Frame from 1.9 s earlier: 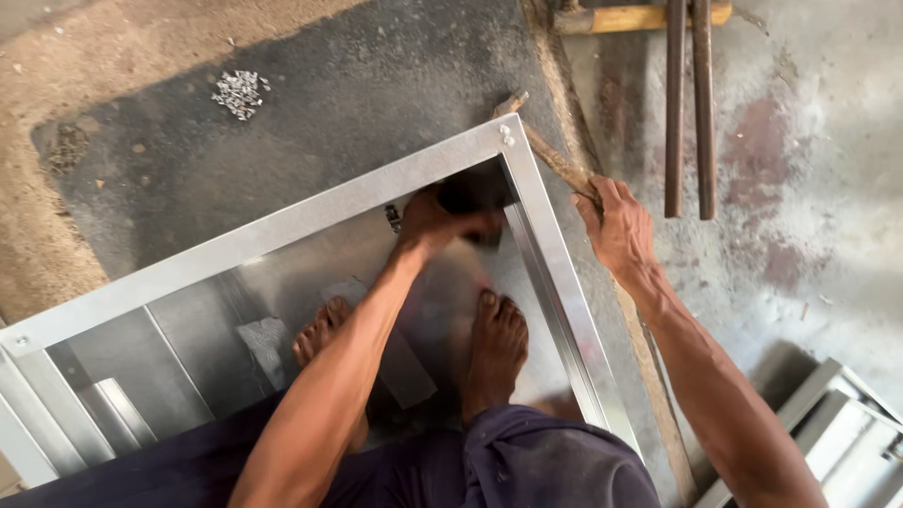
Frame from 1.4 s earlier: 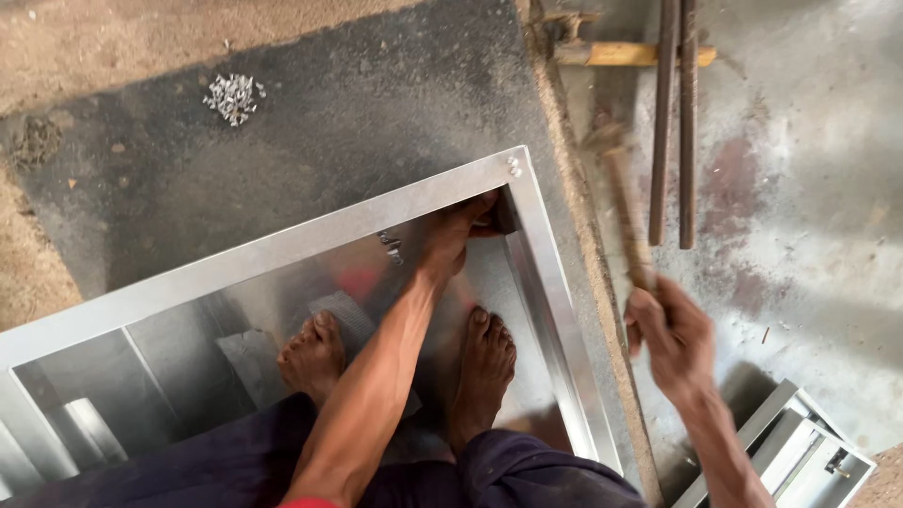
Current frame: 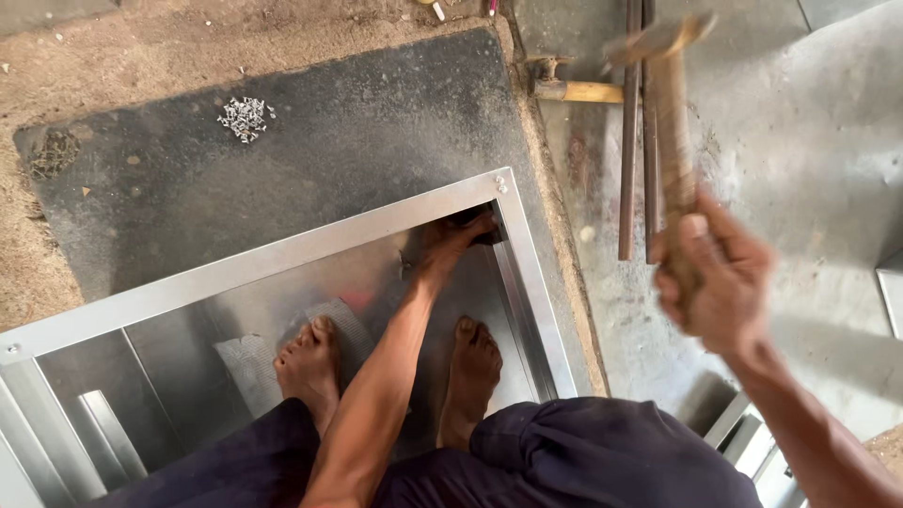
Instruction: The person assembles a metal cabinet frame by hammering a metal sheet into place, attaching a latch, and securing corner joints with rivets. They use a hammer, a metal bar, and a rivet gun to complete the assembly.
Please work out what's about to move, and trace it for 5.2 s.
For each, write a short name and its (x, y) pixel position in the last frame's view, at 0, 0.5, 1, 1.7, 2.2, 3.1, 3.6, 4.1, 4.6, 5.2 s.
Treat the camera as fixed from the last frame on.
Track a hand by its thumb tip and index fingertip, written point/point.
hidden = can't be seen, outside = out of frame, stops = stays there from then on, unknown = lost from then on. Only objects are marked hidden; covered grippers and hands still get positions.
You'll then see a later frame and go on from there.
wooden-handled hammer: (672, 141) (371, 154) (312, 189) (312, 189) (312, 189) (312, 189) (312, 189) (312, 189) (312, 189) hidden
dark square metal block with holes: (480, 226) (354, 259) (286, 304) (286, 304) (286, 304) (286, 304) (286, 309) (159, 329) (122, 348) (170, 324)
left hand: (492, 222)/(475, 199) (389, 283)/(308, 238) (182, 334)/(159, 321) (138, 356)/(28, 314) (148, 357)/(31, 326) (118, 374)/(69, 354) (115, 380)/(75, 341) (151, 374)/(62, 347) (160, 404)/(110, 369) (173, 338)/(163, 308)
right hand: (701, 236)/(693, 190) (437, 147)/(419, 137) (241, 131)/(244, 122) (172, 77)/(175, 76) (147, 163)/(142, 168) (107, 339)/(87, 333) (301, 324)/(233, 305) (181, 325)/(181, 304) (119, 329)/(108, 321) (268, 236)/(258, 190)

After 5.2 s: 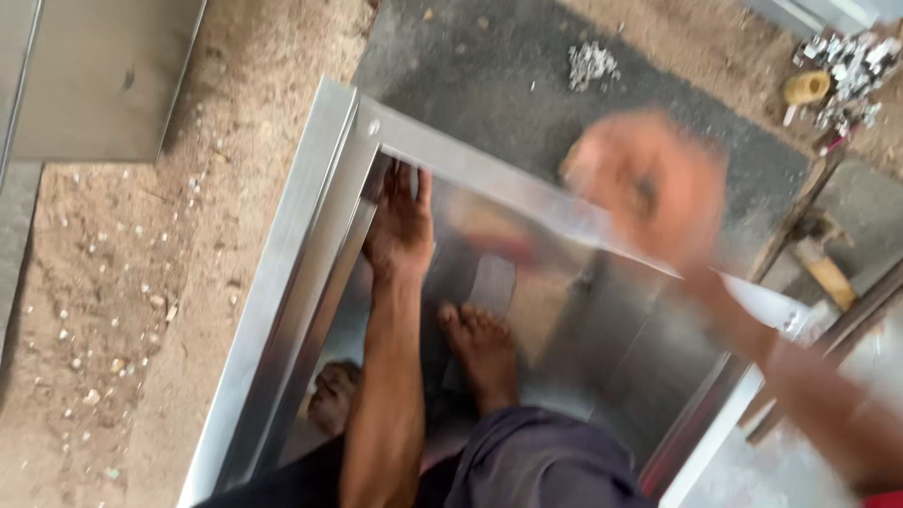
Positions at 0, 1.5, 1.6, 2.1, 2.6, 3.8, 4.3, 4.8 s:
wooden-handled hammer: hidden (886, 204) (807, 153) outside outside (163, 474) stops
dark square metal block with holes: (389, 178) hidden hidden (435, 164) (435, 253) (293, 484) stops
left hand: (373, 188)/(380, 156) (382, 166)/(400, 154) (380, 168)/(398, 152) (408, 178)/(407, 158) (406, 244)/(405, 239) outside outside outside
right hand: (568, 195)/(590, 152) (603, 243)/(607, 256) (551, 241)/(567, 255) (625, 114)/(619, 53) outside (203, 485)/(170, 476) outside outside

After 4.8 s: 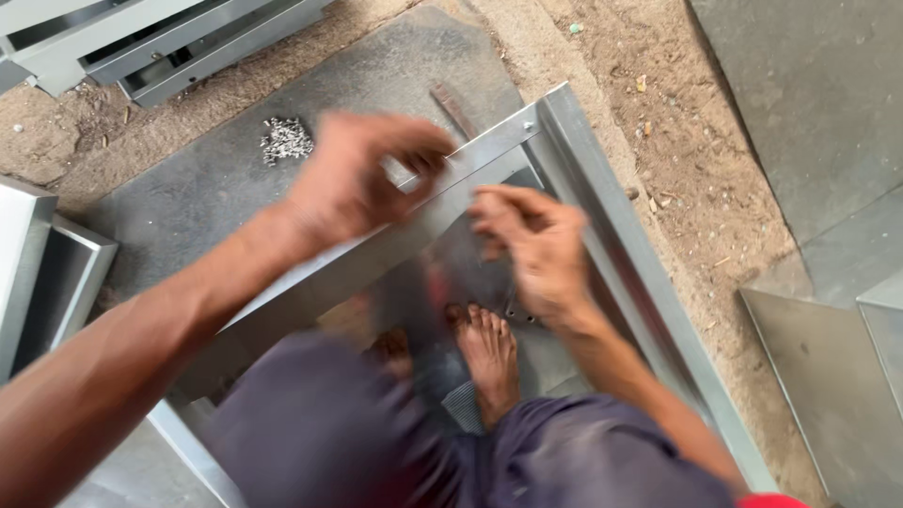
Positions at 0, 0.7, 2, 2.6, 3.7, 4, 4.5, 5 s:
wooden-handled hammer: (643, 233) (643, 233) (643, 233) (671, 247) (568, 313) (553, 284) hidden hidden
dark square metal block with holes: (528, 299) hidden (506, 301) (521, 176) (473, 262) stops
left hand: (419, 176)/(436, 154) (496, 146)/(508, 117) (485, 228)/(509, 254) (520, 125)/(551, 141) (478, 186)/(469, 187) (475, 182)/(476, 176) (480, 200)/(468, 193) (494, 210)/(492, 189)
right hand: (505, 220)/(496, 209) (523, 170)/(498, 154) (507, 327)/(521, 263) (691, 278)/(686, 291) (570, 358)/(580, 349) (542, 302)/(552, 286) (489, 214)/(484, 197) (506, 198)/(494, 198)

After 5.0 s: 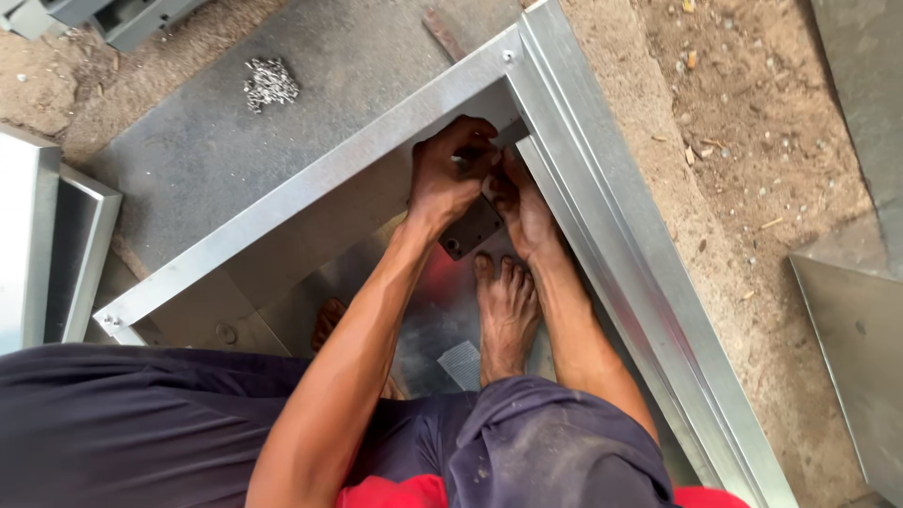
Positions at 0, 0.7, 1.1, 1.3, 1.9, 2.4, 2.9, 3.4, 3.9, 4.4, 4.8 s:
wooden-handled hammer: hidden hidden hidden hidden hidden hidden (560, 327) (621, 163) (603, 149) outside (817, 289)
dark square metal block with holes: (466, 223) (466, 223) (466, 223) (466, 223) (456, 206) (450, 194) (527, 123) (536, 121) (544, 134) (541, 123) (544, 118)
left hand: (492, 154)/(490, 130) (451, 8)/outside (452, 45)/outside (450, 43)/(475, 1) (435, 121)/(454, 89) (444, 122)/(473, 139) (499, 79)/(533, 98) (530, 63)/(563, 90) (546, 68)/(580, 97) (545, 58)/(582, 89) (542, 44)/(586, 73)
right hand: (503, 140)/(491, 140) (520, 82)/(516, 87) (519, 82)/(488, 62) (508, 96)/(495, 65) (456, 156)/(475, 120) (476, 218)/(475, 204) (580, 377)/(587, 350) (638, 303)/(627, 278) (605, 242)/(601, 277) (626, 285)/(627, 327) (640, 236)/(635, 278)

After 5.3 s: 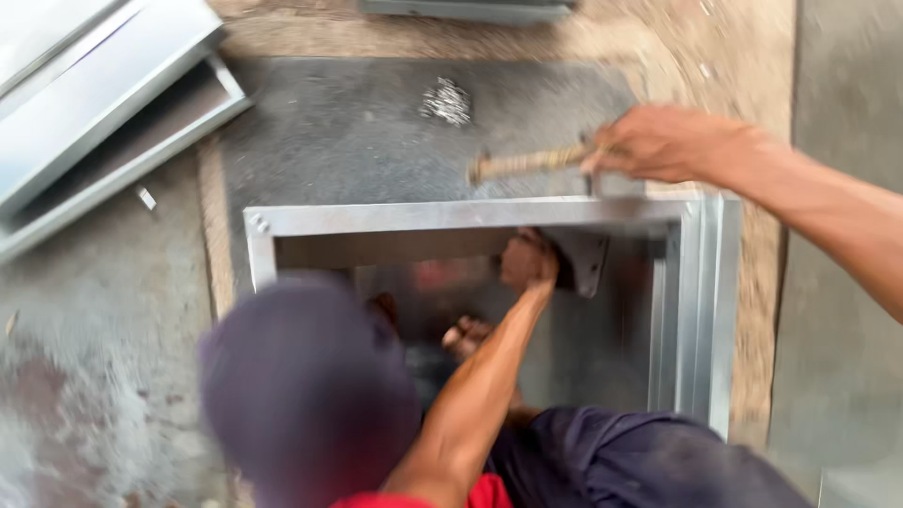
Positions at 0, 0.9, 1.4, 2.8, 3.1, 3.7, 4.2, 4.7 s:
wooden-handled hammer: (536, 162) (516, 169) stops
dark square metal block with holes: (574, 261) (413, 253) stops
left hand: (525, 213)/(536, 244) (284, 288)/(284, 282) (266, 257)/(212, 230) (282, 285)/(214, 221) (284, 286)/(226, 218) stops
right hand: (580, 180)/(592, 156) (416, 81)/(405, 69) (399, 91)/(411, 86) (292, 227)/(269, 223) (275, 226)/(259, 225) (279, 228)/(270, 233) (279, 223)/(273, 227) (289, 227)/(285, 231)

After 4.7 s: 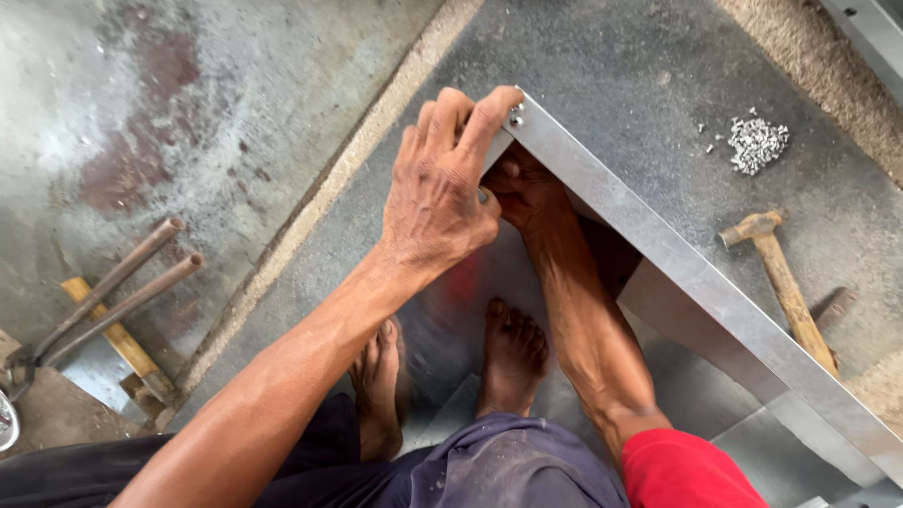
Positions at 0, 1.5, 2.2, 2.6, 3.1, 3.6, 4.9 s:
dark square metal block with holes: (605, 258) (605, 258) (605, 258) (605, 258) (590, 254) (532, 184) (495, 233)
left hand: (470, 191)/(513, 97) (475, 193)/(516, 104) (473, 192)/(517, 104) (477, 183)/(513, 106) (485, 183)/(529, 100) (519, 195)/(526, 100) (467, 271)/(471, 255)
right hand: (520, 134)/(509, 133) (518, 128)/(502, 125) (507, 131)/(492, 124) (517, 128)/(502, 129) (570, 253)/(564, 228) (542, 182)/(537, 157) (484, 196)/(468, 194)

